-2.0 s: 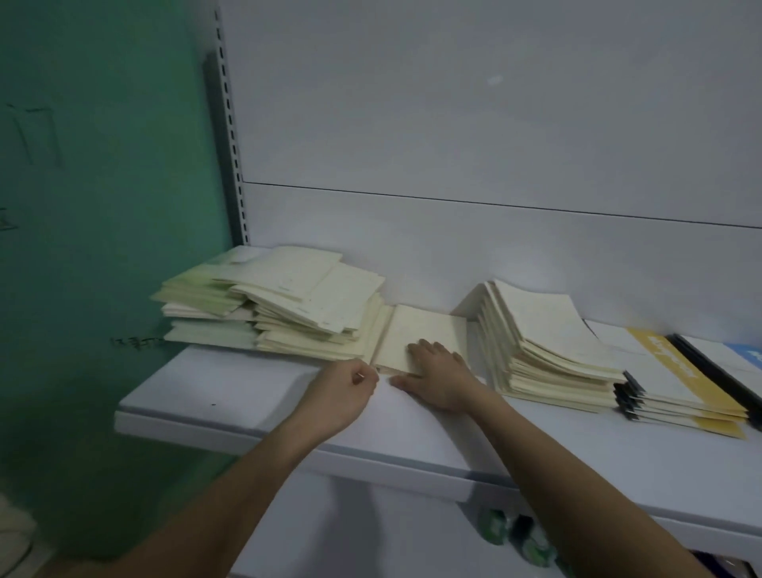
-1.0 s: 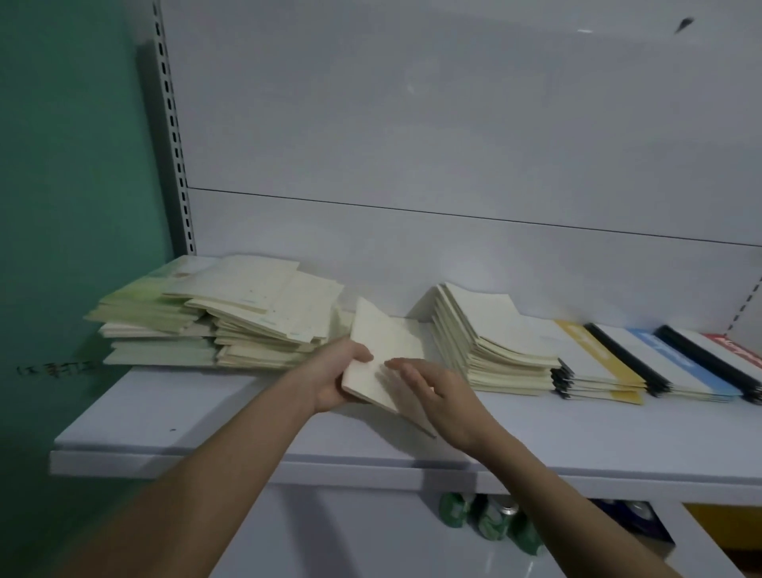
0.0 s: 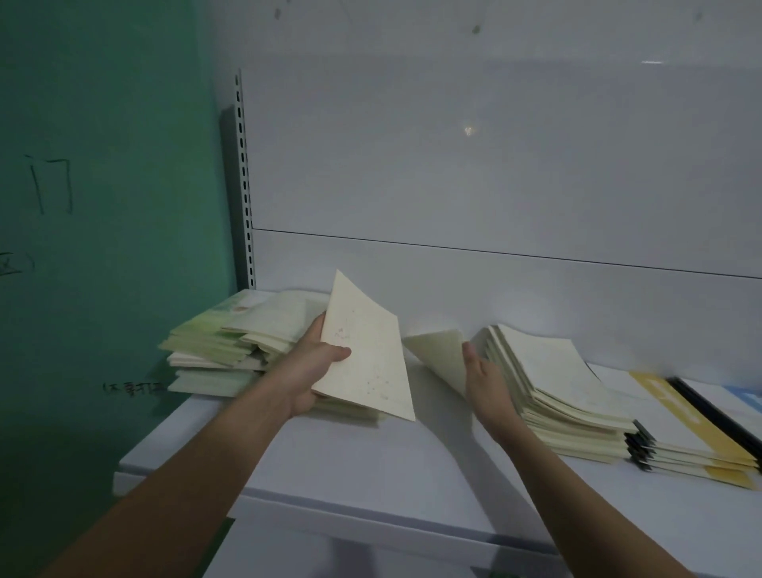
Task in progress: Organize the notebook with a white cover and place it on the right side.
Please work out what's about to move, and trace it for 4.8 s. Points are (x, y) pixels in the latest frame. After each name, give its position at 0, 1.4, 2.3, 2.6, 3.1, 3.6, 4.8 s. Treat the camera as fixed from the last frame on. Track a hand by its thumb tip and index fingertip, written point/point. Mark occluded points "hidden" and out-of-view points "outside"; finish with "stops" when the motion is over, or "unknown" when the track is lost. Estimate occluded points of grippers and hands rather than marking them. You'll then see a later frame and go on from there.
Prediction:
white speckled notebook: (363, 348) (479, 330) (554, 367) hidden hidden hidden hidden
white speckled notebook: (442, 356) (488, 328) (562, 364) stops
white speckled notebook: (280, 315) (280, 315) (280, 315) (280, 315) (280, 315) (289, 315) (222, 329)
left hand: (347, 351)/(350, 315) (463, 321)/(463, 317) (536, 357)/(528, 343) (509, 335)/(490, 314) (269, 301)/(268, 290) (210, 324)/(216, 310) (181, 329)/(192, 307)
right hand: (467, 341)/(453, 377) (540, 349)/(538, 326) (586, 376)/(587, 375) (577, 344)/(579, 323) (329, 328)/(333, 315) (237, 360)/(275, 338) (276, 366)/(296, 343)

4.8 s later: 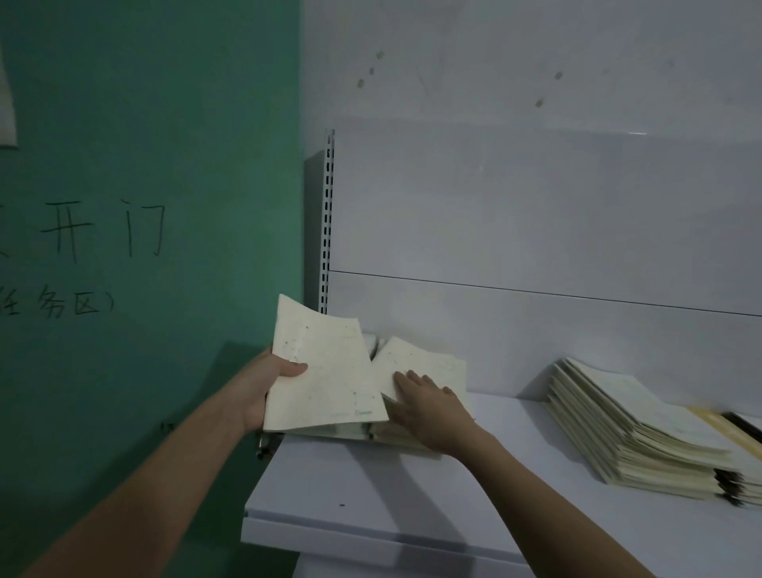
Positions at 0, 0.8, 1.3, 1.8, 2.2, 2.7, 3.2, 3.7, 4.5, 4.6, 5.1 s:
white speckled notebook: (321, 369) (336, 376) hidden hidden hidden hidden hidden hidden hidden hidden hidden
white speckled notebook: (419, 373) (370, 373) (332, 372) (355, 377) hidden hidden hidden hidden hidden hidden hidden
white speckled notebook: hidden (435, 380) (424, 376) (410, 342) (370, 376) (398, 393) (559, 433) (552, 465) (534, 432) stops
left hand: (308, 372)/(313, 350) (341, 336)/(362, 362) (308, 360)/(317, 360) (329, 359)/(338, 363) (350, 355)/(357, 361) (381, 370)/(382, 369) (535, 472)/(529, 450) (552, 516)/(535, 472) (527, 467)/(498, 434) (523, 467)/(497, 434) (531, 474)/(514, 437)
right hand: (389, 407)/(398, 383) (362, 415)/(342, 376) (397, 410)/(408, 405) (429, 345)/(414, 329) (376, 416)/(354, 382) (436, 428)/(445, 396) (594, 470)/(612, 433) (560, 502)/(577, 460) (543, 469)/(555, 449) (542, 469)/(554, 456) (545, 469)/(550, 447)

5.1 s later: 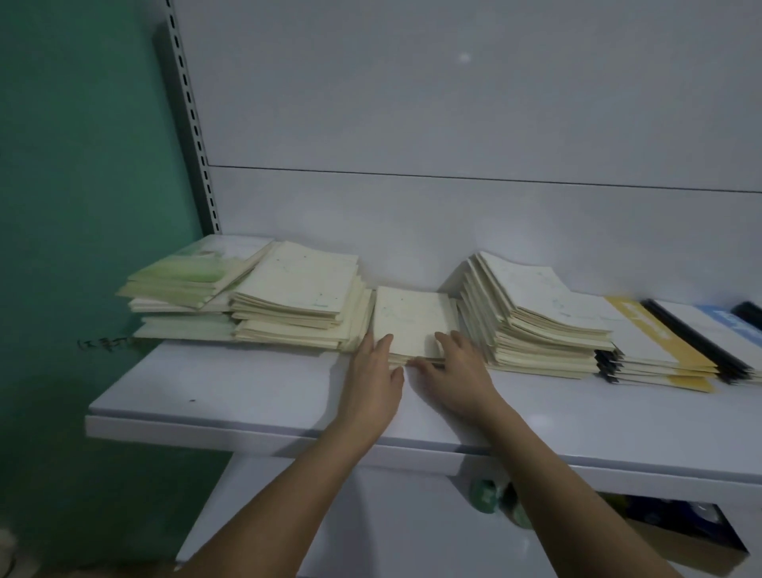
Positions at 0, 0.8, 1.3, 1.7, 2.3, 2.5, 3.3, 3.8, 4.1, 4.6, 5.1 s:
white speckled notebook: (300, 279) (292, 277) (212, 272) (180, 281) (194, 277) hidden hidden hidden hidden hidden hidden
white speckled notebook: hidden hidden (230, 272) (265, 272) (165, 254) (162, 268) (147, 269) hidden hidden hidden hidden
white speckled notebook: hidden hidden hidden hidden (230, 276) (230, 276) (239, 261) (168, 262) (170, 256) (259, 261) (413, 323)
left hand: (399, 363)/(390, 330) (191, 276)/(203, 283) (186, 267)/(210, 266) (138, 279)/(152, 250) (167, 238)/(197, 257) (178, 265)/(199, 265) (140, 272)/(147, 255) (145, 241)/(176, 248) (149, 260)/(158, 243) (227, 261)/(255, 263) (378, 365)/(386, 335)
right hand: (417, 358)/(433, 339) (251, 306)/(288, 302) (167, 305)/(170, 281) (249, 308)/(278, 280) (165, 271)/(184, 256) (134, 301)/(145, 277) (268, 261)/(265, 293) (138, 294)/(144, 261) (151, 266)/(167, 239) (291, 289)/(298, 270) (441, 340)/(462, 327)

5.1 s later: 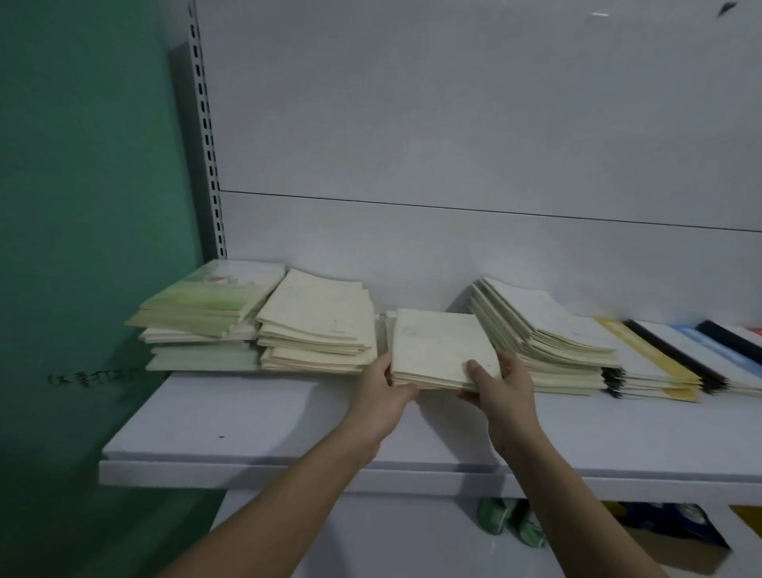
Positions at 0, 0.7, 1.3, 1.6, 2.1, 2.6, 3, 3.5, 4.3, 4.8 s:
white speckled notebook: (316, 305) (316, 305) (316, 305) (316, 305) (307, 315) (211, 281) (180, 315) hidden hidden hidden
white speckled notebook: hidden hidden hidden hidden hidden (286, 305) (284, 307) (196, 298) (193, 306) hidden
white speckled notebook: hidden hidden hidden hidden hidden hidden hidden (250, 307) (261, 279) (246, 309)
left hand: (415, 389)/(419, 359) (404, 375)/(397, 343) (407, 385)/(417, 357) (266, 301)/(267, 284) (221, 322)/(237, 332) (188, 296)/(200, 276) (150, 329)/(156, 289) (189, 291)/(209, 287) (167, 308)/(169, 282) (212, 316)/(209, 291)
right hand: (469, 363)/(485, 349) (462, 381)/(457, 363) (460, 366)/(448, 344) (344, 324)/(344, 306) (302, 357)/(294, 336) (240, 336)/(267, 288) (279, 308)/(301, 336) (164, 327)/(169, 304) (288, 256)/(297, 307) (261, 316)/(275, 293)

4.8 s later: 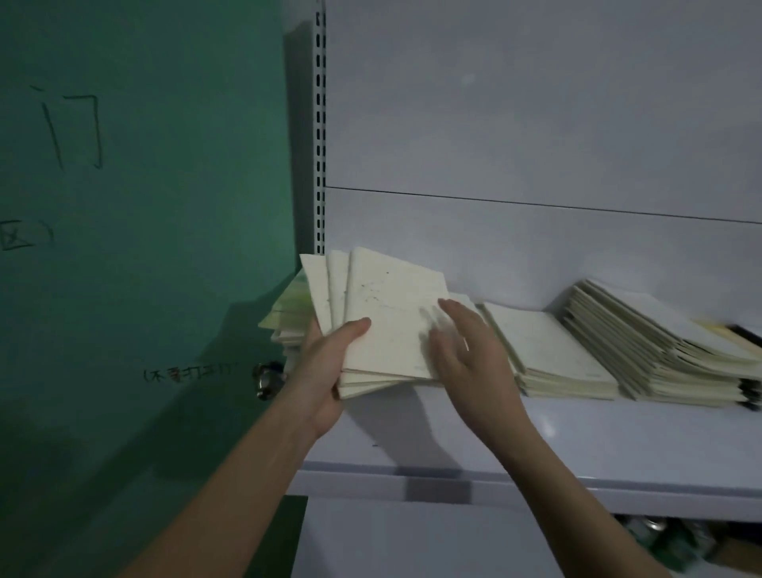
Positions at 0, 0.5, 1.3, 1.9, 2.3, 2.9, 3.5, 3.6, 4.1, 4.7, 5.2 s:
white speckled notebook: (395, 315) (528, 322) (537, 334) (546, 330) stops
white speckled notebook: hidden (416, 319) (416, 319) (416, 319) (416, 319) (437, 321) (398, 298) (367, 299) (346, 307) hidden hidden
white speckled notebook: hidden hidden hidden hidden hidden hidden hidden (441, 331) (444, 319) (408, 316) (341, 296)
white speckled notebook: hidden hidden hidden hidden hidden hidden hidden hidden hidden (485, 336) (451, 332)
left hand: (372, 323)/(357, 295) (516, 328)/(510, 331) (550, 373)/(533, 340) (582, 380)/(575, 336) (435, 313)/(413, 294) (389, 340)/(400, 351) (384, 308)/(385, 276) (361, 309)/(358, 270) (333, 325)/(328, 277) (389, 284)/(403, 295) (320, 293)/(307, 269)
right hand: (435, 325)/(435, 300) (582, 350)/(578, 319) (578, 357)/(569, 353) (594, 354)/(587, 338) (478, 329)/(469, 310) (439, 327)/(426, 334) (450, 311)/(435, 296) (443, 325)/(441, 306) (464, 306)/(452, 344) (415, 350)/(401, 327) (433, 373)/(435, 339)

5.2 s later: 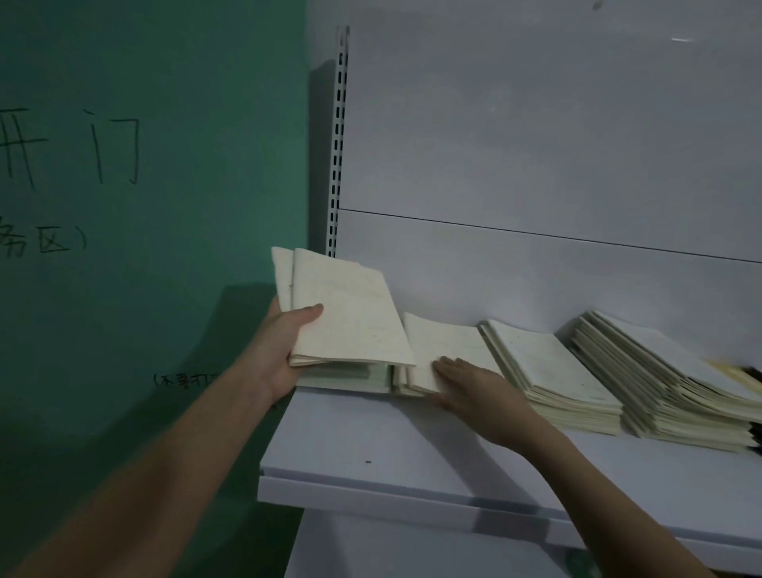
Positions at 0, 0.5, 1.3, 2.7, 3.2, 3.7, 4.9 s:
white speckled notebook: (345, 312) (371, 333) hidden hidden hidden hidden hidden
white speckled notebook: (450, 354) (398, 309) (462, 340) (559, 352) stops
white speckled notebook: hidden hidden hidden (468, 355) (448, 357) (452, 328) (371, 325)
white speckled notebook: hidden hidden hidden hidden hidden (424, 365) (401, 280)
left hand: (326, 308)/(315, 285) (357, 321)/(351, 301) (434, 340)/(432, 322) (539, 340)/(530, 322) (394, 377)/(394, 381) (409, 353)/(419, 370) (360, 305)/(360, 283)
right hand: (430, 394)/(435, 360) (413, 326)/(404, 302) (506, 367)/(493, 358) (611, 371)/(594, 357) (423, 402)/(436, 353) (473, 339)/(459, 349) (412, 313)/(403, 283)

